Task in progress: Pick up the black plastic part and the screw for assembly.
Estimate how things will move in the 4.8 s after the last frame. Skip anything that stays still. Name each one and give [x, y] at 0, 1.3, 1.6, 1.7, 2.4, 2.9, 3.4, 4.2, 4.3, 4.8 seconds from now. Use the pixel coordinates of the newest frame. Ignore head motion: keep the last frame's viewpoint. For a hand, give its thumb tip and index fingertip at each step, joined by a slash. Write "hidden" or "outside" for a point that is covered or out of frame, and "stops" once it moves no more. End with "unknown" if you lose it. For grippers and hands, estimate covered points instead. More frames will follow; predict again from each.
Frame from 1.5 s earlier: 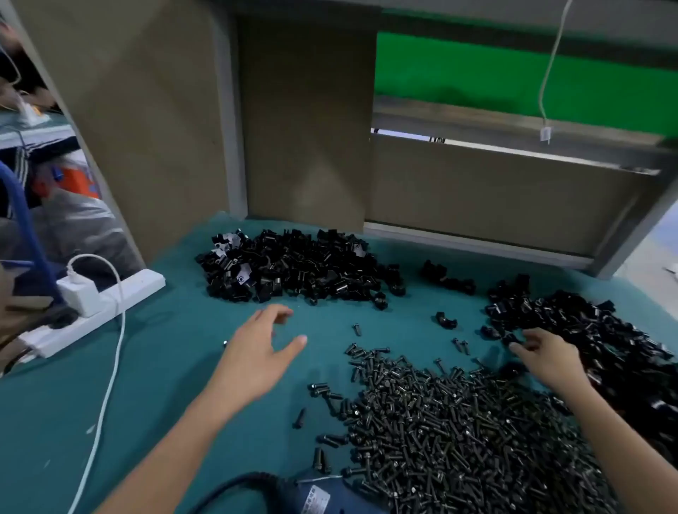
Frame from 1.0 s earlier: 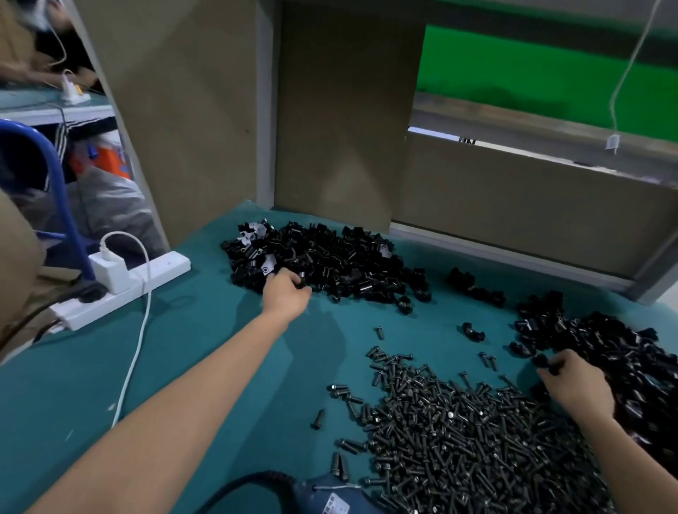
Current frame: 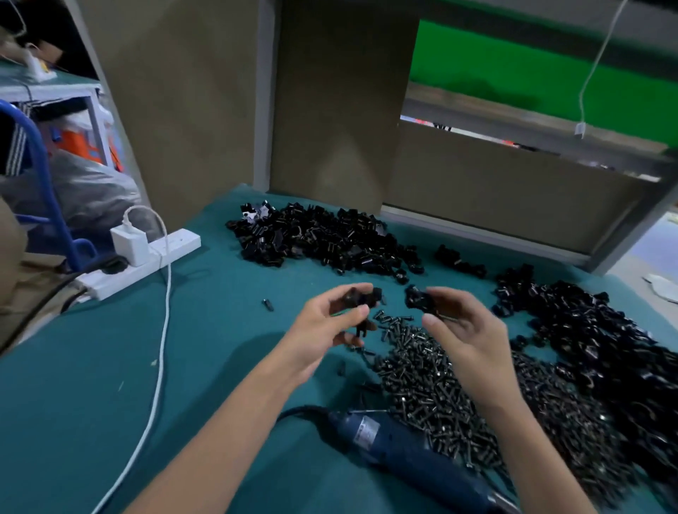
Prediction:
black plastic clamp bracket: [362, 305] [360, 320] [364, 321] [361, 324] [346, 327] [349, 331] [354, 335] [346, 329] [346, 329] [348, 335]
black plastic clamp cap: [420, 300] [372, 311] [376, 311] [372, 314] [358, 319] [361, 322] [365, 327] [358, 321] [358, 321] [360, 326]
dark metal screw: hidden hidden hidden hidden hidden hidden hidden hidden [408, 322] [372, 323]
left hand: [367, 309]/[374, 289] [363, 317]/[365, 307] [368, 314]/[373, 307] [363, 318]/[368, 312] [346, 319]/[351, 314] [350, 320]/[353, 317] [358, 325]/[363, 319] [348, 319]/[351, 317] stops
right hand: [422, 318]/[426, 292] [368, 326]/[376, 302] [370, 328]/[380, 309] [367, 330]/[376, 311] [465, 328]/[456, 317] [461, 331]/[456, 332] [377, 310]/[367, 309] [417, 319]/[409, 317] [417, 319]/[411, 319] [380, 322]/[370, 321]

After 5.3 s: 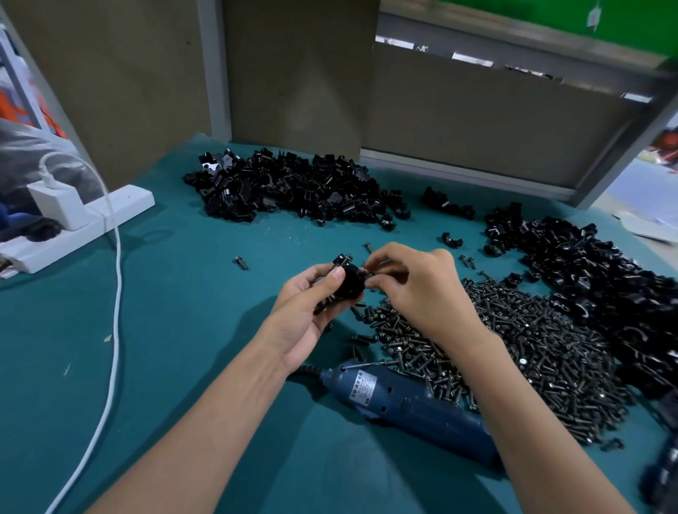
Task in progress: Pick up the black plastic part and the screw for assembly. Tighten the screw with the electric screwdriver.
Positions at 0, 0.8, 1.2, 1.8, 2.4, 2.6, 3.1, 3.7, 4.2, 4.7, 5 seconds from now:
black plastic clamp bracket: [340, 286] [313, 272] [309, 256] [326, 293] [334, 307] [333, 309] [335, 316] [337, 318] stops
black plastic clamp cap: [353, 277] [328, 257] [321, 249] [337, 289] [347, 305] [347, 307] [349, 316] [352, 317] [350, 319] stops
dark metal screw: [346, 260] [314, 239] [315, 228] [332, 276] [345, 296] [344, 298] [344, 304] [349, 308] [346, 309] stops
dark metal screw: [366, 273] [340, 249] [336, 246] [352, 294] [359, 308] [359, 308] hidden hidden hidden hidden hidden
blue electric screwdriver: [422, 412] [422, 413] [525, 362] [547, 265] [507, 275] [504, 275] [505, 276] [510, 285] [504, 289] stops
left hand: [339, 269]/[350, 268] [309, 242]/[332, 246] [325, 248]/[323, 239] [350, 306]/[347, 278] [354, 322]/[352, 300] [354, 324]/[353, 302] [357, 335]/[359, 318] [360, 337]/[360, 313] [354, 340]/[357, 321] [354, 343]/[359, 322] [357, 345]/[359, 322]
right hand: [370, 276]/[370, 267] [386, 448]/[398, 357] [500, 362]/[520, 299] [552, 233]/[550, 247] [503, 237]/[498, 257] [499, 237]/[494, 255] [501, 245]/[496, 254] [499, 253]/[496, 264] [495, 255]/[495, 272] stops

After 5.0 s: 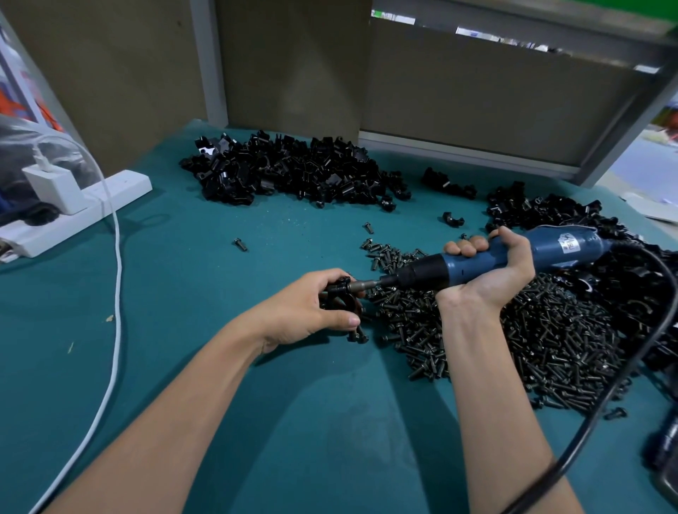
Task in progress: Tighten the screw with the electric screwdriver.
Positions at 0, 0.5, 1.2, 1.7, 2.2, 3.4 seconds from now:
black plastic clamp bracket: [334, 298] [335, 299] [340, 305] [332, 300] [321, 284] [325, 286]
black plastic clamp cap: [350, 298] [350, 300] [354, 305] [349, 297] [342, 281] [344, 282]
dark metal screw: [344, 287] [343, 288] [342, 292] [341, 277] [335, 264] [338, 268]
blue electric screwdriver: [503, 256] [503, 255] [513, 249] [524, 242] [519, 249] [513, 251]
left hand: [358, 320]/[359, 298] [358, 320]/[361, 303] [354, 328]/[365, 307] [341, 308]/[352, 305] [337, 300]/[343, 271] [344, 302]/[350, 280]
right hand: [494, 225]/[493, 242] [493, 224]/[494, 241] [503, 225]/[501, 225] [505, 217]/[503, 214] [507, 224]/[500, 221] [503, 230]/[496, 228]

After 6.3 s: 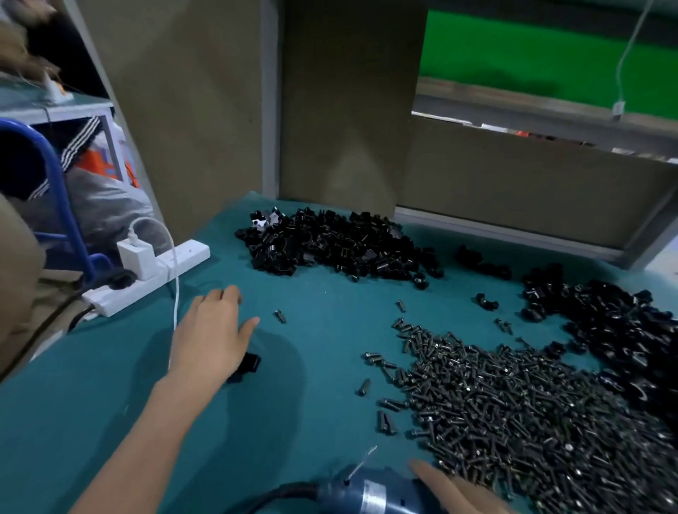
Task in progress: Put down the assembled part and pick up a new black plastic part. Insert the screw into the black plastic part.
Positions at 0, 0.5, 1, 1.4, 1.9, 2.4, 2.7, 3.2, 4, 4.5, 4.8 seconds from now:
black plastic clamp bracket: hidden hidden [272, 255] [285, 264] [297, 267] [380, 306] [381, 332] [382, 340] [385, 350] stops
black plastic clamp cap: hidden hidden hidden [537, 295] [535, 291] [455, 280] [396, 315] [395, 327] [400, 340] stops
left hand: [255, 316]/[236, 303] [277, 276]/[290, 259] [303, 276]/[279, 286] [297, 274]/[275, 276] [299, 269]/[302, 262] [382, 301]/[388, 298] [386, 325]/[393, 316] [389, 331]/[398, 322] [388, 343]/[393, 334] [386, 339]/[390, 331] [387, 337]/[394, 331]

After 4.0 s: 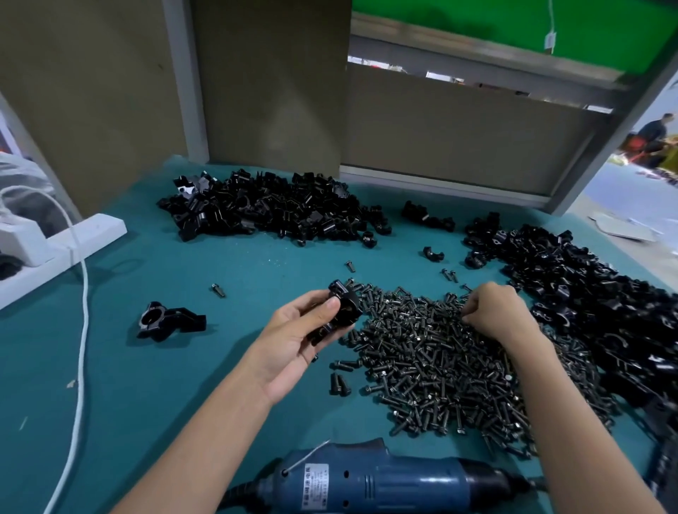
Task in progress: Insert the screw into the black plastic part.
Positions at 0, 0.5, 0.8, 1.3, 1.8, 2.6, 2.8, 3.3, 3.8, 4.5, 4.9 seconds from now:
black plastic clamp bracket: [333, 313] [330, 311] [330, 310] [329, 312] [332, 313] [329, 313] [332, 316] [334, 317] [318, 306] [292, 296] [293, 298]
black plastic clamp cap: [347, 300] [345, 298] [344, 298] [344, 300] [347, 302] [343, 302] [345, 306] [346, 310] [332, 295] [305, 285] [306, 285]
dark metal screw: hidden hidden hidden [430, 301] [412, 290] [368, 286] [348, 285] [342, 291] [326, 277] [297, 266] [297, 266]
left hand: [335, 305]/[341, 295] [332, 301]/[338, 293] [333, 298]/[341, 292] [334, 298]/[339, 297] [336, 299]/[342, 300] [333, 297]/[336, 298] [337, 300]/[341, 301] [340, 303]/[335, 305] [322, 290]/[318, 290] [291, 277]/[296, 277] [292, 278]/[301, 279]
right hand: [472, 318]/[467, 316] [440, 283]/[441, 281] [436, 291]/[430, 295] [436, 306]/[431, 298] [415, 285]/[404, 285] [371, 272]/[368, 266] [353, 280]/[352, 272] [357, 283]/[327, 249] [340, 267]/[319, 244] [338, 309]/[334, 316] [337, 307]/[330, 299]

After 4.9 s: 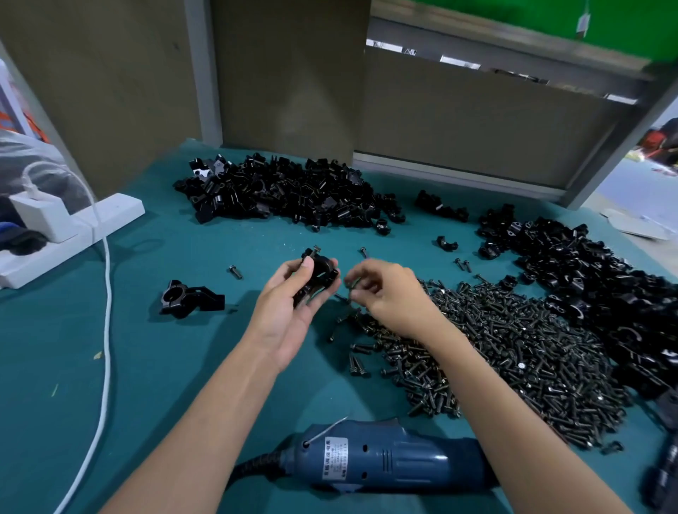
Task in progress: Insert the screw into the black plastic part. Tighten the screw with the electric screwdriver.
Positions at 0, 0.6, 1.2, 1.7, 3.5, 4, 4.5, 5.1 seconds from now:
blue electric screwdriver: [397, 459] [397, 459] [397, 459] [397, 459] [483, 434] [515, 347] [538, 284] [535, 293]
black plastic clamp bracket: [311, 281] [327, 287] [307, 280] [315, 279] [314, 287] [338, 306] [344, 319] [344, 327]
black plastic clamp cap: [324, 269] [342, 276] [321, 268] [329, 270] [325, 282] [351, 303] [359, 319] [359, 328]
dark metal screw: [316, 250] [335, 257] [310, 250] [318, 252] [321, 268] [345, 289] [355, 306] [357, 316]
dark metal screw: [354, 282] [361, 273] [350, 294] [345, 269] [341, 286] [365, 310] hidden hidden
left hand: [310, 261]/[319, 263] [327, 269]/[336, 268] [306, 260]/[315, 257] [312, 263]/[319, 262] [339, 292]/[329, 272] [363, 320]/[361, 291] [368, 342]/[368, 307] [368, 350]/[370, 322]
right hand: [353, 292]/[347, 284] [361, 273]/[362, 262] [346, 292]/[353, 289] [352, 266]/[355, 259] [464, 404]/[450, 349] unknown

